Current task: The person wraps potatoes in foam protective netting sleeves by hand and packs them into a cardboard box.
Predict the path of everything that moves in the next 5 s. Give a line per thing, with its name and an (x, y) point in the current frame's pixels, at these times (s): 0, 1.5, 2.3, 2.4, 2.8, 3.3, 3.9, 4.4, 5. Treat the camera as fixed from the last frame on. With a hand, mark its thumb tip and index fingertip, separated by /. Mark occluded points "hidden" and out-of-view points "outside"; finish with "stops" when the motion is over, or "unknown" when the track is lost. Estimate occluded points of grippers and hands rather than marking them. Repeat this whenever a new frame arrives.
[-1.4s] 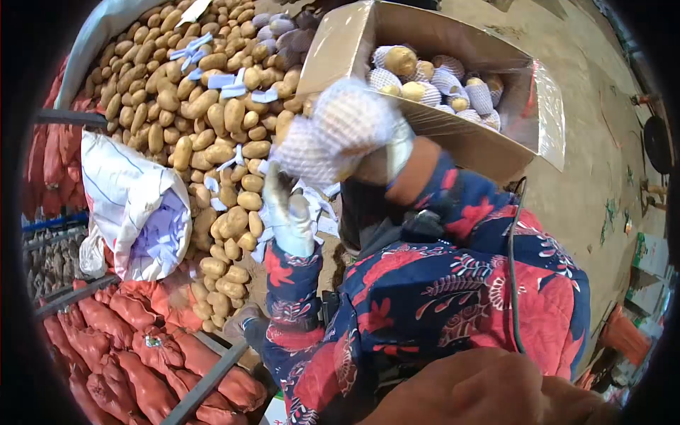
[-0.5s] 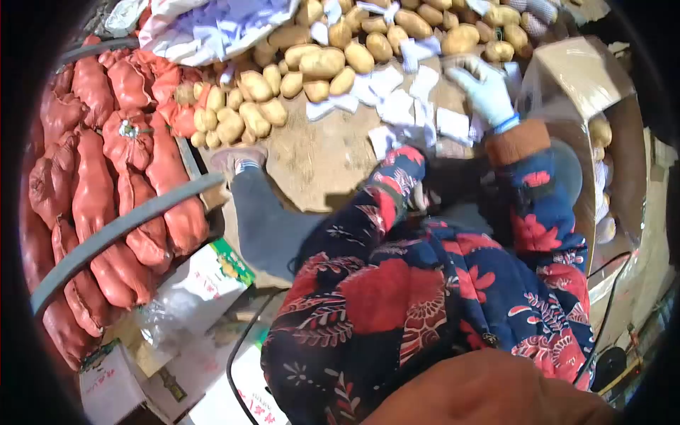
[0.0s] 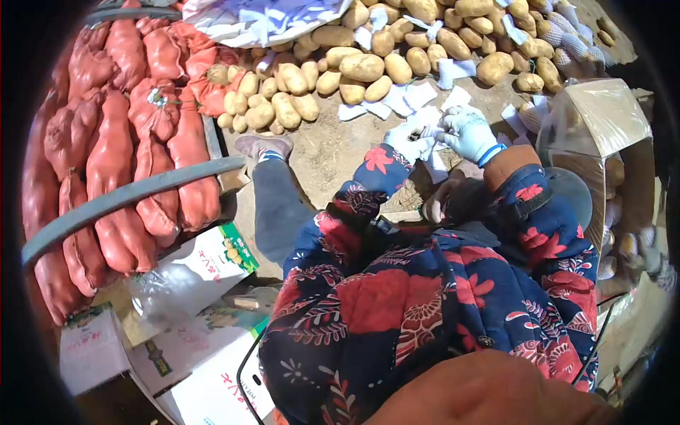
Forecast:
potato: (397, 68) (397, 68) (432, 85) (453, 101) (434, 117) (439, 113) (451, 138) (467, 147) (653, 212)
foam net sleeve: (430, 123) (443, 99) (472, 93) (470, 94) (440, 97) (440, 99) (423, 143) (460, 145) (651, 204)
left hand: (426, 136)/(427, 131) (404, 85)/(390, 79) (426, 91)/(424, 83) (417, 93)/(433, 90) (410, 94)/(420, 95) (456, 105)/(452, 98) (436, 127)/(440, 124) (438, 139)/(443, 124) (476, 157)/(471, 148)
right hand: (445, 133)/(444, 120) (445, 110)/(442, 108) (454, 96)/(463, 78) (454, 98)/(456, 91) (460, 112)/(440, 101) (457, 102)/(440, 95) (481, 119)/(455, 112) (475, 174)/(490, 129) (643, 210)/(662, 206)

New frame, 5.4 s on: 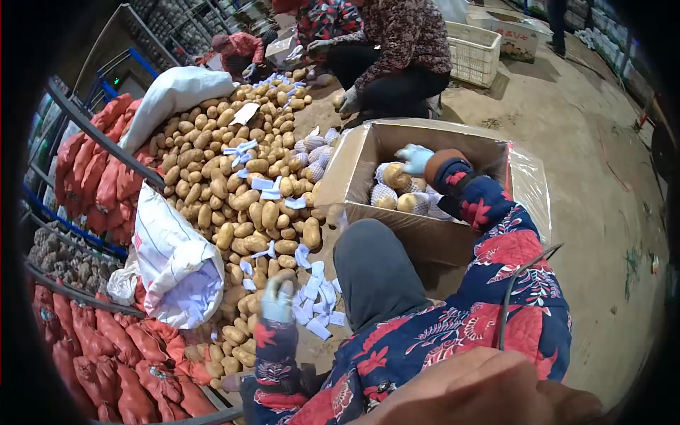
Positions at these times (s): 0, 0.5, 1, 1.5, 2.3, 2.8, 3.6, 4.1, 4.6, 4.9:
potato: (279, 308) (279, 308) (279, 308) (279, 308) (279, 308) (279, 308) (279, 308) (276, 310) (289, 296) (274, 298)
foam net sleeve: hidden hidden hidden hidden (274, 298) (282, 303) (286, 309) (273, 278) (277, 273) (276, 278)
left hand: (289, 281)/(289, 273) (158, 366)/(136, 326) (221, 303)/(212, 298) (287, 285)/(280, 282) (287, 280)/(283, 273) (282, 286)/(277, 276) (282, 320)/(284, 317) (280, 315)/(272, 310) (276, 299)/(281, 299) (267, 287)/(276, 284)
right hand: (402, 167)/(398, 154) (280, 264)/(263, 254) (278, 279)/(271, 273) (279, 278)/(276, 270) (280, 287)/(282, 286) (278, 308)/(274, 305) (276, 303)/(272, 306) (274, 275)/(274, 270) (279, 289)/(273, 272) (269, 284)/(264, 282)

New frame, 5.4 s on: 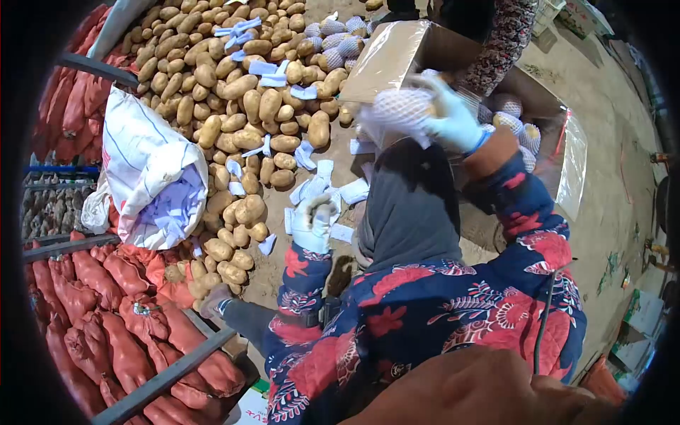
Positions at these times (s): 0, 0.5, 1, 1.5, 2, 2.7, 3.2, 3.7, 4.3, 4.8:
potato: (404, 109) (448, 44) hidden hidden hidden hidden hidden hidden hidden hidden
foam net sleeve: (399, 110) (449, 45) hidden hidden hidden hidden hidden hidden hidden hidden
potato: hidden hidden hidden hidden hidden hidden hidden (280, 197) (420, 108) hidden
foam net sleeve: hidden hidden hidden hidden (292, 218) (262, 218) (290, 257) (295, 179) (413, 111) hidden
left hand: (324, 207)/(325, 197) (313, 238)/(314, 237) (307, 214)/(301, 208) (296, 196)/(293, 195) (277, 217)/(286, 210) (253, 208)/(261, 200) (254, 181)/(238, 175) (284, 198)/(290, 192) (333, 193)/(337, 188) (294, 221)/(294, 219)
right hand: (418, 123)/(406, 81) (460, 56)/(458, 28) (327, 118)/(319, 98) (292, 187)/(291, 179) (287, 201)/(287, 197) (270, 203)/(268, 204) (297, 255)/(294, 259) (291, 190)/(289, 176) (427, 114)/(423, 76) (454, 81)/(448, 67)

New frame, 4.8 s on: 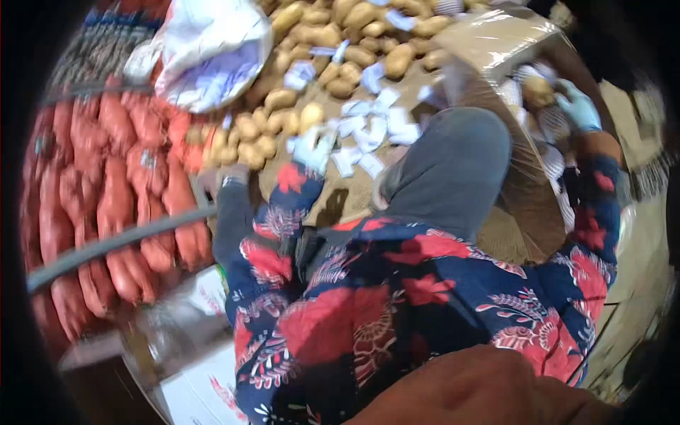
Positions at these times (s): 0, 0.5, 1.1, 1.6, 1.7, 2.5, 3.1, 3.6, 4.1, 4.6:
empty red sack: hidden hidden hidden hidden hidden (491, 409) (460, 337) (462, 320) (464, 300) hidden
left hand: (332, 129)/(332, 128) (257, 139)/(268, 137) (269, 100)/(267, 91) (289, 101)/(292, 89) (292, 103)/(295, 91) (322, 90)/(322, 64) (332, 72)/(337, 64) (328, 78)/(334, 69) (304, 77)/(309, 68) (247, 98)/(248, 89)
right hand: (556, 96)/(557, 80) (349, 94)/(355, 88) (333, 112)/(335, 106) (420, 84)/(425, 68) (443, 97)/(450, 82) (546, 76)/(584, 50) (447, 333)/(443, 355) (467, 320)/(467, 332) (441, 267)/(447, 273) (345, 84)/(344, 78)

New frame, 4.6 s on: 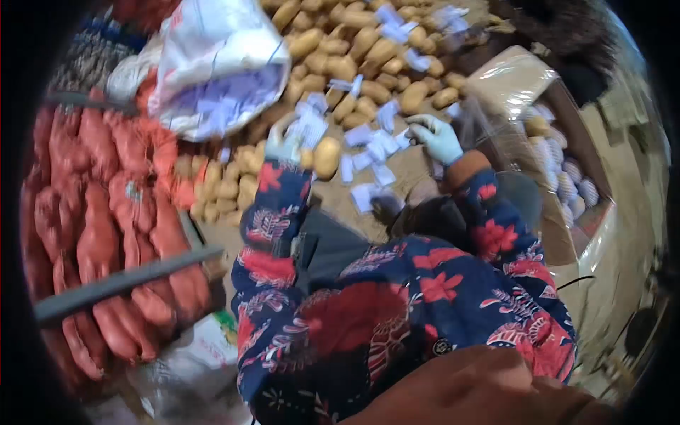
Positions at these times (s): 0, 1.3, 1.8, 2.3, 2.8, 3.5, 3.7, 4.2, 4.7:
potato: (355, 121) (363, 125) (374, 140) (548, 124) hidden hidden hidden hidden hidden
foam net sleeve: (308, 127) (308, 136) (374, 140) (544, 122) hidden hidden hidden hidden hidden
foam net sleeve: hidden hidden hidden hidden hidden (418, 136) (418, 136) (422, 146) (418, 155)
left hand: (291, 126)/(292, 115) (307, 136)/(303, 127) (383, 124)/(395, 126) (391, 161)/(393, 164) (392, 157)/(391, 153) (403, 154)/(394, 153) (409, 142)/(404, 138) (405, 130)/(406, 122) (397, 110)/(389, 105)
right hand: (406, 123)/(402, 117) (366, 119)/(363, 111) (395, 132)/(394, 113) (558, 122)/(552, 110) (532, 113)/(534, 100) (430, 142)/(427, 131) (435, 133)/(434, 113) (429, 141)/(421, 134) (427, 146)/(414, 150)

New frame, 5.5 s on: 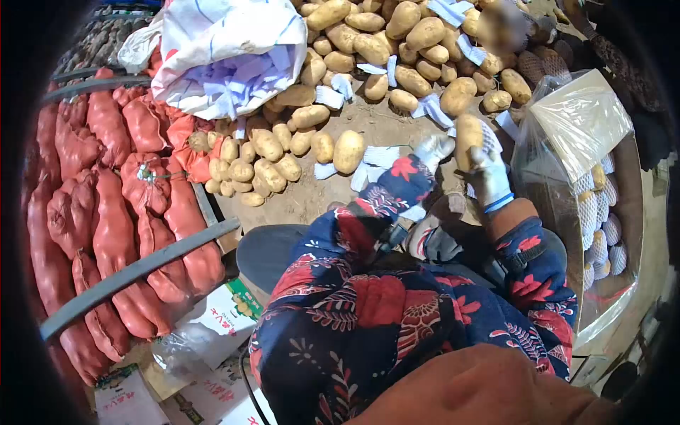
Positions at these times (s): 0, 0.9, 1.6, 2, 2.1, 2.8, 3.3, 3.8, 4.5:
potato: (469, 141) (496, 155) (447, 181) (442, 190) (448, 193) (462, 212) (463, 181) (465, 203) (443, 158)
foam net sleeve: (488, 139) (500, 154) (461, 194) (453, 201) (456, 201) (464, 207) (464, 187) (474, 245) (456, 194)
potato: hidden hidden (373, 90) (373, 90) (373, 90) (361, 79) (408, 120) (458, 190) (493, 161)
foam net sleeve: hidden (350, 80) (452, 154) (457, 154) (456, 158) (444, 173) (471, 129) (428, 166) (477, 138)
left hand: (443, 134)/(446, 128) (381, 82)/(382, 67) (441, 139)/(452, 136) (455, 159)/(455, 140) (450, 144)/(451, 135) (377, 85)/(360, 73) (400, 114)/(409, 110) (417, 125)/(453, 136) (463, 189)/(456, 152)
right hand: (479, 146)/(469, 132) (520, 142)/(496, 123) (465, 155)/(457, 146) (451, 159)/(445, 147) (460, 157)/(454, 149) (458, 165)/(444, 163) (470, 152)/(473, 118) (492, 212)/(461, 176) (487, 151)/(505, 125)

